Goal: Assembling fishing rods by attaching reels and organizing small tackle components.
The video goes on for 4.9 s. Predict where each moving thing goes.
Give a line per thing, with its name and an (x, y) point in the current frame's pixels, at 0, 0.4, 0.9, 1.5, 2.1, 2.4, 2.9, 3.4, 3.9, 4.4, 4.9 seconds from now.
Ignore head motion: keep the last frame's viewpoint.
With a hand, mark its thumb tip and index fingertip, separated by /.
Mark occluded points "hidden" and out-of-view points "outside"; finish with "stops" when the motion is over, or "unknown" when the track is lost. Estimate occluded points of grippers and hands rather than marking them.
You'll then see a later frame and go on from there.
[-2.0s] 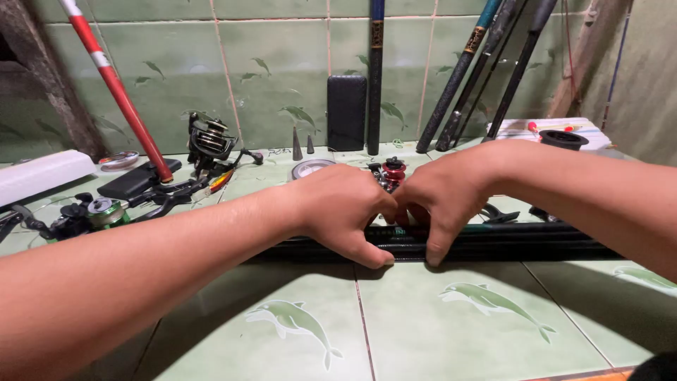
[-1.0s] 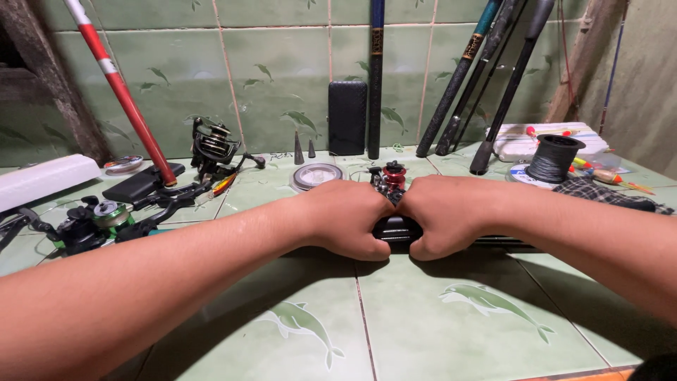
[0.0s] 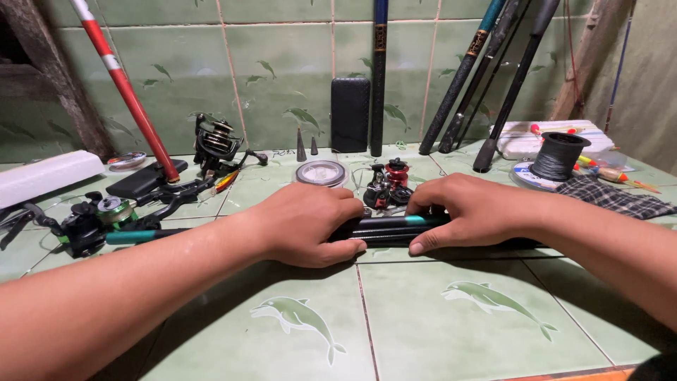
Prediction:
black reel body with foot: (462, 190) (462, 190) (462, 190) (462, 190) (462, 190) (462, 190) (462, 190) (454, 188) (462, 180) (457, 165) (423, 153)
black reel side cover: (401, 196) (401, 196) (401, 196) (401, 196) (401, 196) (401, 196) (401, 196) (410, 190) (418, 184) (418, 147) (376, 141)
left hand: (355, 244)/(349, 221) (367, 256)/(356, 219) (365, 256)/(358, 214) (382, 163)/(365, 150) (375, 145)/(355, 149) (368, 143)/(357, 150) (366, 143)/(362, 146) (413, 188)/(417, 180) (420, 197)/(423, 190) (426, 138)/(428, 125) (372, 131)/(370, 129)
right hand: (412, 250)/(418, 226) (404, 261)/(403, 220) (413, 226)/(416, 209) (454, 179)/(455, 173) (465, 128)/(470, 137) (431, 156)/(442, 161) (442, 146)/(447, 148) (458, 204)/(466, 184) (466, 200)/(471, 182) (460, 182)/(448, 157) (428, 169)/(411, 138)

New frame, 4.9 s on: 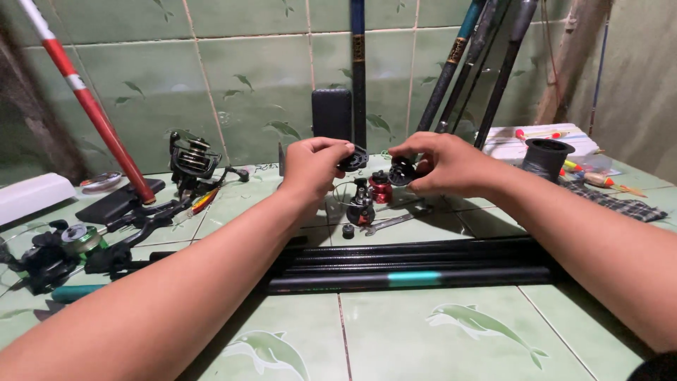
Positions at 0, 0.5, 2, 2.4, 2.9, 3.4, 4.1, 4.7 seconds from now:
black reel body with foot: (403, 171) (390, 180) (381, 177) (377, 171) (376, 169) (371, 170) (363, 171) (359, 174)
black reel side cover: (353, 160) (323, 172) (323, 212) stops
left hand: (349, 149)/(348, 147) (318, 162)/(322, 161) (314, 169)/(316, 165) (318, 151)/(318, 152) (331, 151)/(328, 150) (342, 164)/(338, 156) (345, 161)/(345, 152) (345, 161)/(345, 152)
right hand: (410, 188)/(390, 155) (403, 198)/(379, 157) (391, 197)/(380, 162) (388, 191)/(377, 152) (390, 189)/(377, 148) (380, 189)/(374, 158) (373, 194)/(366, 160) (372, 196)/(365, 160)

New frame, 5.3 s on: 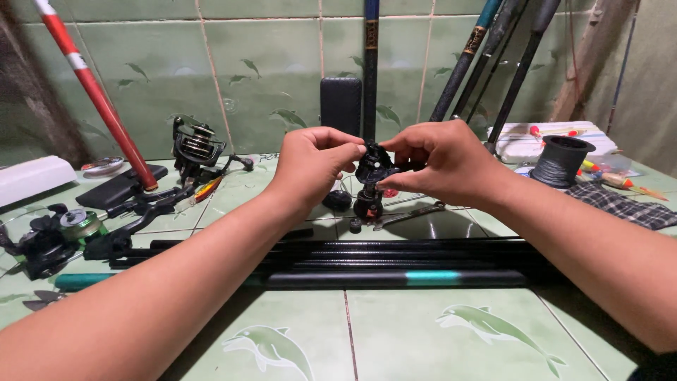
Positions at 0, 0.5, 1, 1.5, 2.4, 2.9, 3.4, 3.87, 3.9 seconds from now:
black reel body with foot: (376, 165) (376, 169) (377, 171) (376, 167) (375, 156) (382, 147) (334, 119) (297, 129) (294, 130)
left hand: (360, 152)/(361, 141) (365, 156)/(366, 144) (366, 164)/(370, 150) (368, 157)/(366, 145) (361, 146)/(358, 146) (369, 148)/(368, 143) (324, 124)/(312, 110) (292, 133)/(271, 122) (290, 133)/(269, 122)
right hand: (385, 184)/(382, 151) (388, 182)/(383, 151) (390, 187)/(385, 156) (388, 186)/(383, 151) (384, 182)/(382, 142) (389, 169)/(385, 128) (408, 125)/(408, 95) (333, 201)/(334, 183) (330, 204)/(331, 187)

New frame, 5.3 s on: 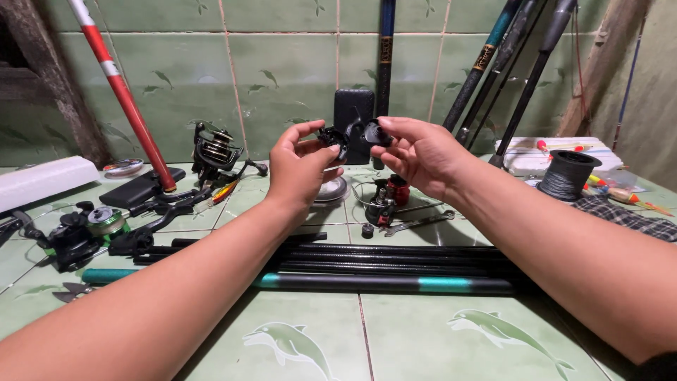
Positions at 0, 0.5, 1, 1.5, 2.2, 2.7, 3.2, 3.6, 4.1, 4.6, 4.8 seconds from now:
black reel body with foot: (333, 141) (343, 141) (353, 142) (354, 145) (352, 146) (348, 142) (415, 118) (485, 162) (501, 186) (496, 188) (496, 188)
black reel side cover: (376, 133) (361, 146) (362, 145) (358, 149) (352, 148) (346, 140) (420, 114) (464, 142) (512, 173) hidden hidden
black and white plaid cloth: (633, 217) (633, 217) (633, 217) (633, 217) (633, 217) (633, 217) (633, 217) (633, 217) (633, 217) (633, 217) (670, 218)
left hand: (333, 146)/(321, 122) (343, 146)/(334, 123) (344, 146)/(339, 126) (340, 146)/(342, 127) (350, 149)/(342, 127) (341, 146)/(335, 125) (412, 116)/(408, 95) (489, 152)/(488, 143) (486, 167)/(489, 157) (545, 148)/(545, 146) (594, 186)/(589, 189)
right hand: (386, 123)/(383, 122) (361, 152)/(361, 134) (359, 158)/(361, 125) (356, 167)/(354, 126) (359, 163)/(356, 118) (383, 137)/(389, 108) (475, 119)/(476, 104) (556, 185)/(553, 175) (566, 205)/(552, 194) (672, 143)/(657, 150) (665, 213)/(670, 203)

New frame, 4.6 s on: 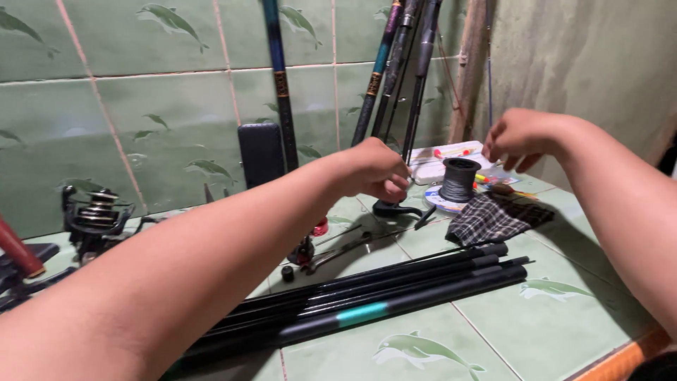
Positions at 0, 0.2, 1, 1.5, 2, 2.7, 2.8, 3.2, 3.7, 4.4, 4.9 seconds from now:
black and white plaid cloth: (495, 219) (503, 221) (502, 170) (368, 103) (82, 172) outside outside stops
dark line spool stacked on flat spool: (458, 181) (458, 181) (458, 181) (458, 181) (458, 181) (458, 181) (458, 181) (458, 181) (458, 181) (491, 186) (594, 178)
left hand: (405, 177)/(405, 175) (447, 205)/(445, 207) (462, 199)/(462, 197) (376, 118)/(365, 113) (53, 192)/(61, 165) outside outside (93, 125)/(117, 116) (403, 142)/(388, 155) (474, 167)/(440, 177) (552, 147)/(532, 177)
right hand: (496, 157)/(488, 163) (505, 213)/(508, 203) (535, 163)/(534, 156) (372, 115)/(376, 100) (112, 172)/(110, 167) outside outside (185, 148)/(179, 144) (470, 127)/(479, 138) (497, 167)/(511, 191) (590, 160)/(597, 180)

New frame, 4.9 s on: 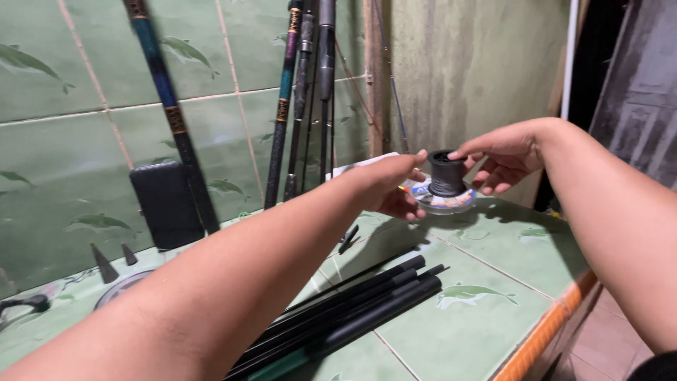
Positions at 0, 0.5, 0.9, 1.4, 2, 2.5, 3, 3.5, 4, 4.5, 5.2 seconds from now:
black reel body with foot: (347, 239) (347, 239) (347, 239) (302, 240) (383, 210) stops
dark line spool stacked on flat spool: (446, 177) (489, 193) (440, 204) stops
red reel spool: (220, 263) (220, 263) (220, 263) (220, 263) (220, 263) (220, 263) (219, 267) (334, 206) (354, 207) (353, 208) (348, 207)
left hand: (423, 152)/(417, 179) (455, 163)/(455, 199) (334, 172)/(331, 185) (251, 227)/(252, 221) (374, 213)/(369, 221) (217, 227)/(223, 221) (206, 254)/(204, 256) (329, 193)/(322, 197) (344, 203)/(344, 199) (346, 211)/(344, 200) (328, 210)/(331, 196)
right hand: (455, 159)/(465, 174) (496, 175)/(509, 196) (420, 117)/(419, 130) (320, 247)/(321, 235) (394, 217)/(395, 209) (281, 220)/(277, 210) (222, 276)/(222, 263) (340, 212)/(333, 202) (365, 213)/(352, 199) (355, 193)/(349, 193) (357, 184)/(349, 180)

